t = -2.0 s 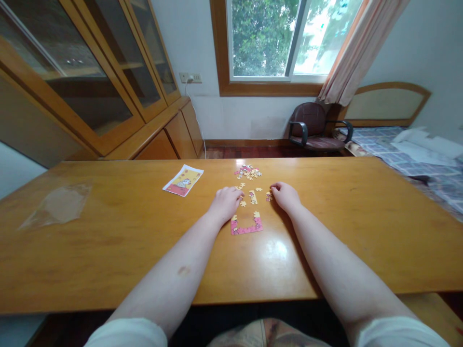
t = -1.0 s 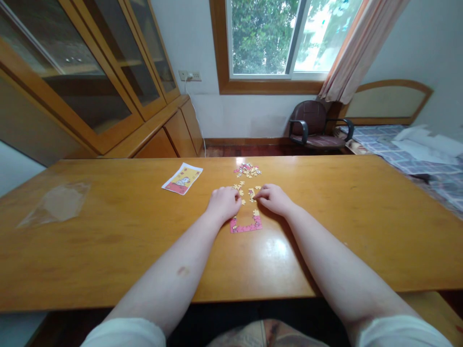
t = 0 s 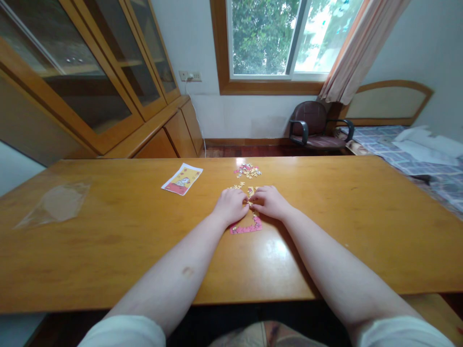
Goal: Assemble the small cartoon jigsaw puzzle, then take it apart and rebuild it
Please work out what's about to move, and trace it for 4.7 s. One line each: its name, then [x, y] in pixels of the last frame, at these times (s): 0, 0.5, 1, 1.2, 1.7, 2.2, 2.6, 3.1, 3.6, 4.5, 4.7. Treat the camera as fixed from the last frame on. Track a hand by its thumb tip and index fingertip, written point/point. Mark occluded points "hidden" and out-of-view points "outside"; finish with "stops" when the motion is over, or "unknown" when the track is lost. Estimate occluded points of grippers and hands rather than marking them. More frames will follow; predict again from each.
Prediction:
patterned puzzle piece: [268, 196] [268, 196] [268, 196] [268, 196] [268, 196] [268, 196] [268, 196] [269, 195] [268, 195] [258, 203] [255, 207]
left hand: [248, 204]/[246, 203] [249, 204]/[249, 198] [249, 205]/[249, 200] [249, 205]/[249, 200] [240, 197]/[244, 194] [219, 190]/[227, 187] [230, 191]/[232, 187] [237, 197]/[238, 189] [229, 190]/[232, 185] [246, 205]/[251, 202] [247, 208]/[253, 200]
right hand: [251, 206]/[251, 203] [256, 203]/[255, 200] [255, 203]/[254, 200] [255, 203]/[253, 201] [258, 200]/[253, 200] [259, 201]/[253, 202] [269, 187]/[264, 186] [275, 187]/[270, 188] [270, 192]/[267, 194] [261, 205]/[257, 206] [259, 207]/[254, 208]

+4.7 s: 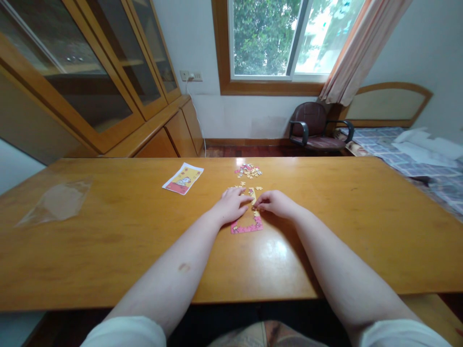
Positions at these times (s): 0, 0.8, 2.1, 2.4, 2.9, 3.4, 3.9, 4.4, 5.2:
left hand: [248, 207]/[254, 200] [248, 208]/[254, 200] [249, 209]/[255, 201] [249, 210]/[255, 200] [249, 210]/[255, 202] [249, 209]/[255, 202] [249, 210]/[255, 202] [249, 210]/[255, 202] [238, 220]/[236, 209]
right hand: [260, 207]/[254, 208] [258, 206]/[255, 206] [257, 205]/[257, 206] [258, 204]/[257, 205] [258, 208]/[256, 208] [259, 208]/[253, 209] [258, 206]/[255, 207] [258, 207]/[253, 209] [255, 223]/[250, 199]

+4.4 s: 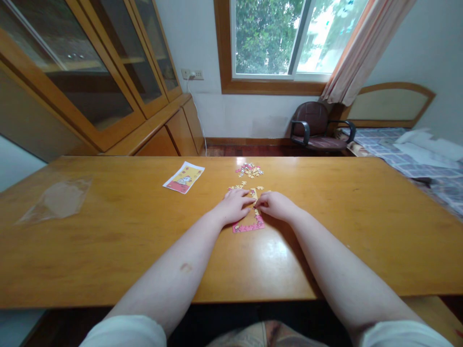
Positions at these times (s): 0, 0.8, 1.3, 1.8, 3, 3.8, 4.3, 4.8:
left hand: [250, 210]/[256, 202] [239, 219]/[237, 208] [239, 219]/[237, 211] [242, 205]/[242, 196] [245, 197]/[242, 198] [249, 193]/[247, 194] [249, 193]/[248, 192] [245, 192]/[248, 191]
right hand: [259, 207]/[254, 208] [256, 223]/[251, 199] [258, 225]/[254, 203] [256, 219]/[255, 202] [258, 194]/[258, 195] stops

